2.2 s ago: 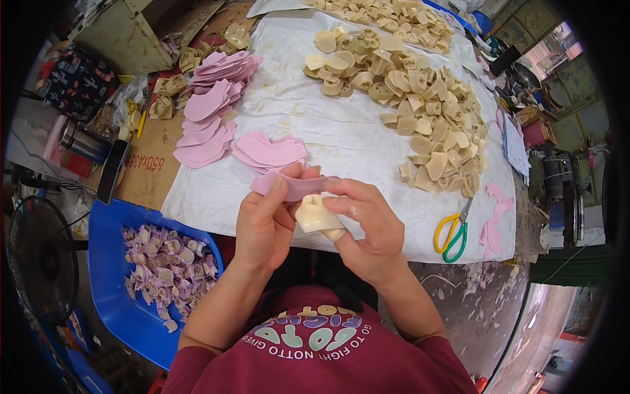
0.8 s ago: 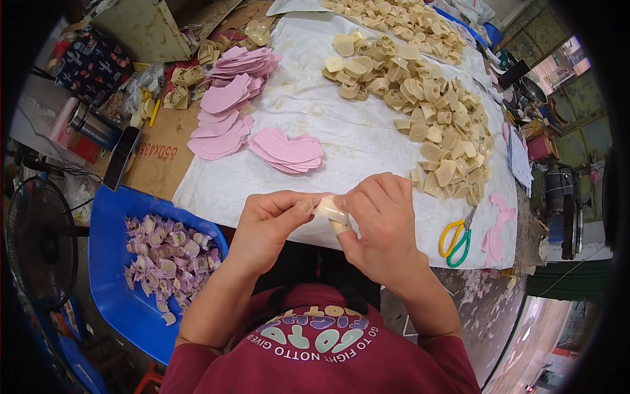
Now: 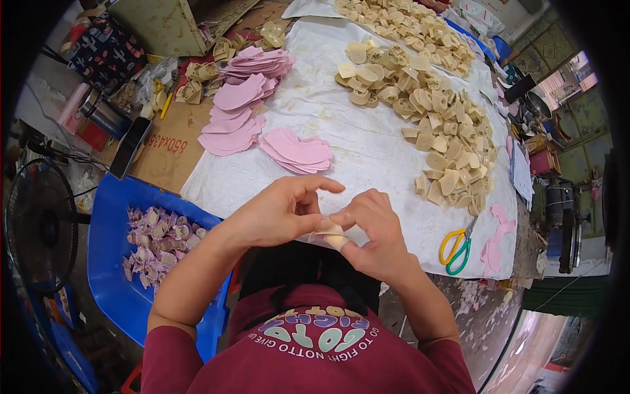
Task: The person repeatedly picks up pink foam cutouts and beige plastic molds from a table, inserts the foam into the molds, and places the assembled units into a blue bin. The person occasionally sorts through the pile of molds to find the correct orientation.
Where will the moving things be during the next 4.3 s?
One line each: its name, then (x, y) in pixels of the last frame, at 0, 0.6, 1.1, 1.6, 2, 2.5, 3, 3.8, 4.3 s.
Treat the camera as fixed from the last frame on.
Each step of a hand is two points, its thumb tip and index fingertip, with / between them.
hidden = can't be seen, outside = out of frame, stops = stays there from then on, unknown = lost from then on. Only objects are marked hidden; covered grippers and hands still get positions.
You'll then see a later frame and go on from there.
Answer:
beige plastic mold: (326, 231) (337, 215) (340, 222) (338, 221) (345, 220) (340, 205) (342, 211) (336, 213) (345, 198)
pink foam cutout: (315, 236) (327, 234) (330, 230) (355, 205) (360, 214) (344, 199) (350, 216) (330, 207) (339, 190)
left hand: (326, 222)/(337, 204) (328, 205)/(331, 204) (326, 224)/(331, 217) (330, 237)/(335, 229) (329, 233)/(338, 227) (337, 216)/(337, 205) (336, 213)/(335, 208) (337, 213)/(333, 206) (336, 206)/(336, 185)
right hand: (341, 235)/(339, 222) (339, 225)/(338, 214) (342, 230)/(345, 216) (366, 224)/(363, 183) (374, 223)/(359, 209) (351, 215)/(352, 202) (360, 228)/(348, 207) (351, 215)/(346, 208) (357, 211)/(356, 202)

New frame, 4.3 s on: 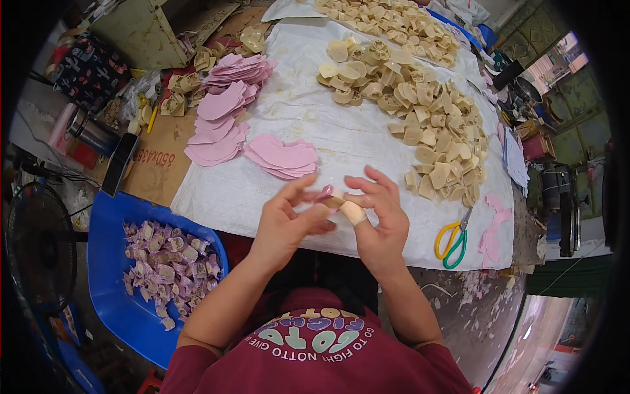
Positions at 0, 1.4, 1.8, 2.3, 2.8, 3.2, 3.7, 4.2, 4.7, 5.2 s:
beige plastic mold: (332, 201) (313, 213) (324, 208) (328, 211) (322, 225) (325, 221) (333, 210) (327, 207) (322, 202) (319, 212)
pink foam cutout: (326, 193) (314, 204) (316, 199) (328, 210) (320, 228) (323, 224) (332, 202) (326, 198) (323, 193) (319, 212)
left hand: (323, 210)/(323, 188) (305, 196)/(310, 163) (311, 205)/(311, 164) (336, 236)/(301, 153) (308, 235)/(328, 198) (320, 233)/(323, 203) (340, 220)/(322, 199) (342, 217)/(316, 201) (316, 204)/(315, 175) (316, 220)/(316, 197)
right hand: (344, 213)/(343, 204) (313, 230)/(310, 189) (321, 227)/(317, 190) (334, 215)/(320, 181) (338, 212)/(334, 210) (342, 213)/(334, 205) (354, 197)/(339, 189) (344, 206)/(330, 183) (338, 210)/(325, 212) (347, 206)/(334, 220)

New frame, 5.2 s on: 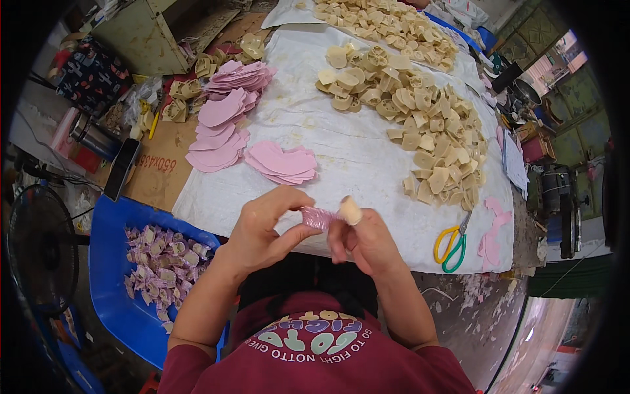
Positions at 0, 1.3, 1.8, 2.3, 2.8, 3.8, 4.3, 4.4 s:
beige plastic mold: (316, 218) (313, 216) (272, 221) hidden hidden hidden hidden hidden
pink foam cutout: (316, 218) (308, 209) (268, 218) hidden hidden hidden hidden hidden
pink foam cutout: (282, 161) (282, 161) (282, 161) (268, 158) (332, 144) (315, 189) (295, 202) (293, 202)
beige plastic mold: hidden hidden hidden hidden hidden (340, 210) (314, 228) (313, 229)
left hand: (313, 226)/(313, 203) (309, 227)/(302, 224) (273, 233)/(263, 231) (225, 227)/(208, 204) (289, 198)/(280, 174) (295, 178)/(310, 172) (282, 195)/(310, 181) (277, 196)/(309, 182)
right hand: (344, 211)/(331, 225) (333, 229)/(327, 224) (300, 228)/(299, 220) (284, 171)/(286, 165) (340, 154)/(336, 148) (346, 222)/(352, 194) (324, 238)/(327, 217) (323, 238)/(328, 218)

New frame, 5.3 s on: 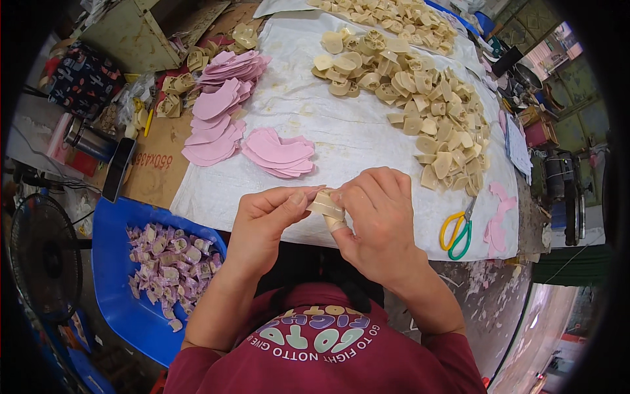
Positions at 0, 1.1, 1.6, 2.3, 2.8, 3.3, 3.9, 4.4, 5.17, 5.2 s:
pink foam cutout: (323, 192) (313, 216) (316, 232) (356, 215) (321, 202) (308, 213) (309, 208) (311, 209) (316, 195) (315, 193)
beige plastic mold: (327, 205) (329, 214) (328, 213) (338, 236) (330, 216) (323, 206) (317, 208) (321, 211) (313, 206) (312, 205)
left hand: (301, 195)/(317, 191) (312, 202)/(325, 195) (320, 206)/(320, 200) (327, 253)/(331, 245) (317, 230)/(325, 221) (328, 219)/(324, 209) (322, 213)/(314, 205) (321, 213)/(314, 202) (290, 180)/(314, 159) (291, 178)/(314, 158)
right hand: (340, 225)/(341, 201) (336, 220)/(336, 208) (328, 223)/(331, 215) (376, 222)/(355, 208) (349, 226)/(337, 201) (332, 217)/(333, 204) (339, 211)/(334, 203) (339, 214)/(338, 207) (323, 208)/(310, 173) (322, 207)/(308, 172)

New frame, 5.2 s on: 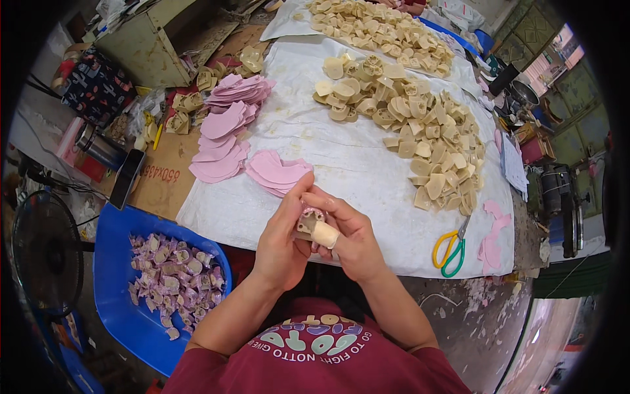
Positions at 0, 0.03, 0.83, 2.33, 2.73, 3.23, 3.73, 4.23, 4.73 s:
pink foam cutout: (312, 213) (311, 211) (307, 212) (323, 225) (332, 220) (329, 211) (324, 208) (334, 205) hidden
beige plastic mold: (309, 224) (308, 222) (304, 220) (327, 233) (334, 229) (328, 220) (322, 218) (332, 214) hidden
left hand: (289, 199)/(312, 181) (290, 197)/(312, 180) (293, 202)/(306, 176) (319, 248)/(318, 220) (337, 241)/(322, 219) (337, 230)/(316, 214) (333, 230)/(311, 213) (331, 227)/(324, 190) (303, 204)/(327, 195)
right hand: (318, 226)/(307, 193) (318, 225)/(306, 193) (302, 238)/(298, 198) (340, 221)/(330, 215) (353, 213)/(338, 207) (346, 214)/(332, 199) (336, 224)/(324, 197) (343, 213)/(321, 222) (321, 219)/(302, 237)

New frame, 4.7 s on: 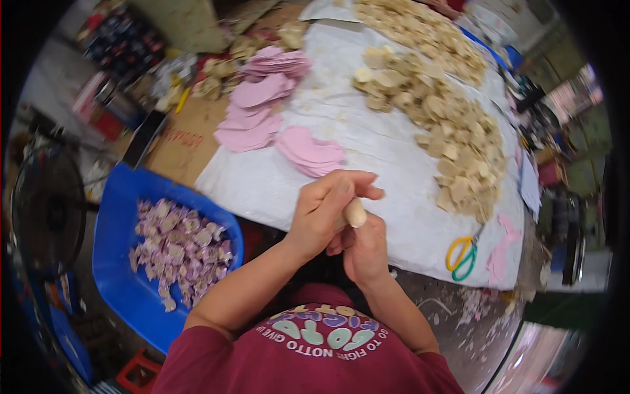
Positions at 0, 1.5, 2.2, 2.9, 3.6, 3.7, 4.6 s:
heap of beige plastic molds: (443, 118) (443, 118) (439, 122) (453, 130) stops
beige plastic mold: hidden hidden hidden hidden (408, 150) (411, 154) (378, 167)
beige plastic mold: hidden hidden hidden hidden (414, 170) (417, 173) (401, 179)
left hand: (344, 183)/(368, 179) (322, 197)/(320, 166) (401, 69)/(382, 52) (409, 144)/(417, 125) (398, 164)/(402, 143) (399, 167)/(406, 147) (378, 173)/(378, 157)
right hand: (356, 203)/(333, 219) (383, 218)/(381, 208) (434, 77)/(432, 73) (425, 163)/(434, 144) (440, 180)/(445, 156) (433, 181)/(432, 154) (399, 184)/(405, 162)

